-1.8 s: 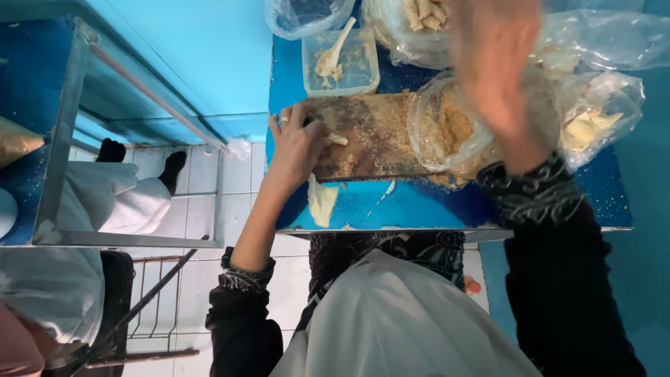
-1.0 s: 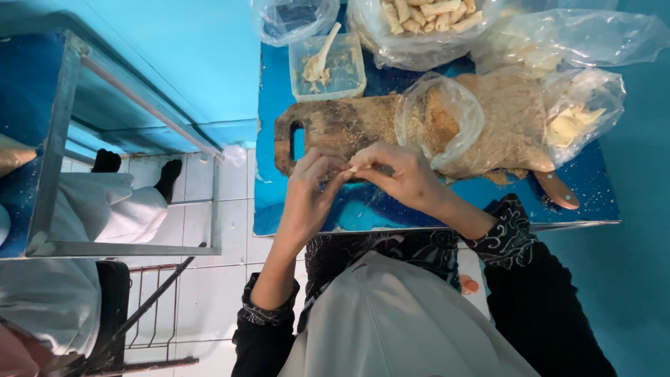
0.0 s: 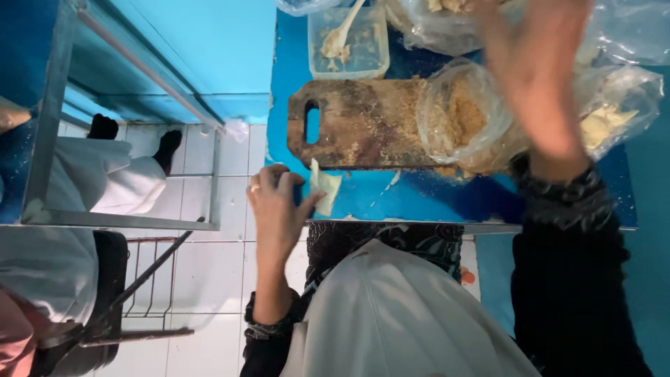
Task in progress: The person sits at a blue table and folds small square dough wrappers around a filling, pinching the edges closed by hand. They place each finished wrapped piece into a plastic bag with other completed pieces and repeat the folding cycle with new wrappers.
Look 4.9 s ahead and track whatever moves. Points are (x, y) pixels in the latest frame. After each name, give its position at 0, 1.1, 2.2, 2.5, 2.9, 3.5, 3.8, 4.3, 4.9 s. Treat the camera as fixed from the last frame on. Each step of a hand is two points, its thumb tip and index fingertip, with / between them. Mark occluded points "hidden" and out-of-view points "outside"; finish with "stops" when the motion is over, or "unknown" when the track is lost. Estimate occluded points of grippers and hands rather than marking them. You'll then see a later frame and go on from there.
pale square dough wrapper: (325, 190) (394, 144) (381, 166) (358, 172) (373, 166) (358, 168) (371, 189) (369, 204) (372, 195)
left hand: (319, 193)/(299, 183) (332, 177)/(321, 156) (365, 179)/(359, 162) (355, 176)/(345, 162) (363, 181)/(354, 162) (374, 188)/(370, 179) (365, 192)/(361, 186) (358, 191)/(352, 179) (363, 196)/(357, 182)
right hand: (489, 15)/outside (399, 148)/(398, 131) (401, 161)/(390, 153) (393, 165)/(398, 146) (386, 170)/(380, 160) (381, 177)/(379, 164) (380, 184)/(367, 166) (374, 193)/(366, 177) (375, 187)/(375, 182)

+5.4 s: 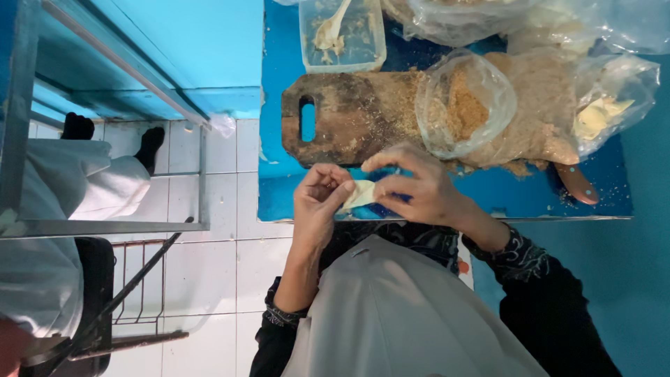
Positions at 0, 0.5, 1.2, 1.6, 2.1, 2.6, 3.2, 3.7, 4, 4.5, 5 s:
pale square dough wrapper: (359, 194) (305, 182) (296, 189) (343, 181) (359, 150) (357, 136) (361, 134) (364, 136) (363, 135) (362, 136) (350, 138)
pale square dough wrapper: hidden (380, 219) (352, 126) (352, 120) stops
left hand: (351, 184)/(344, 175) (283, 175)/(268, 167) (281, 181)/(271, 177) (329, 170)/(324, 163) (346, 150)/(339, 139) (349, 144)/(340, 139) (364, 149)/(344, 134) (369, 153)/(346, 136) (368, 153)/(345, 135) (366, 154)/(342, 136) (349, 152)/(330, 130)
right hand: (375, 195)/(382, 191) (388, 195)/(394, 190) (352, 112)/(357, 99) (348, 165)/(327, 144) (363, 148)/(360, 131) (371, 69)/(345, 52) (374, 67)/(354, 58) (375, 129)/(354, 115) (383, 130)/(353, 110) (382, 82)/(351, 60) (410, 101)/(396, 84)

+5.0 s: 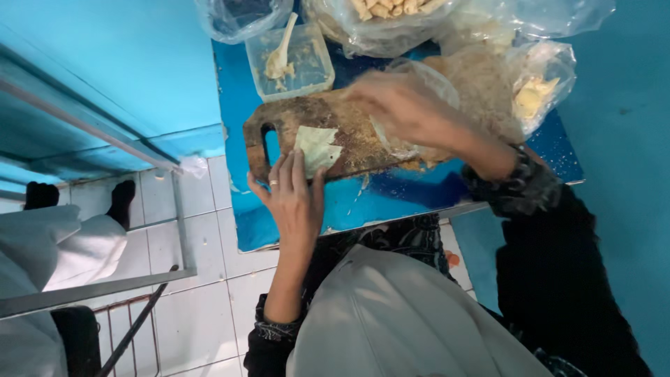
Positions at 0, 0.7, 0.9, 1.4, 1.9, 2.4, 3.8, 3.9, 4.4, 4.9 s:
pale square dough wrapper: (319, 156) (315, 158) (315, 158) (309, 153) (320, 157) (316, 151) (311, 139) (312, 137) (310, 137) (306, 143)
left hand: (321, 170)/(298, 152) (302, 180)/(291, 182) (303, 179)/(298, 180) (308, 177)/(302, 177) (314, 171)/(311, 165) (320, 173)/(315, 170) (302, 153)/(301, 145) (304, 164)/(306, 154) (311, 161)/(306, 154) (312, 159)/(289, 130)
right hand: (367, 112)/(351, 99) (421, 126)/(408, 106) (393, 118)/(399, 102) (319, 170)/(309, 153) (346, 161)/(338, 151) (330, 164)/(325, 154) (320, 152)/(320, 143) (320, 151)/(319, 141) (322, 151)/(324, 144) (317, 141)/(318, 132)

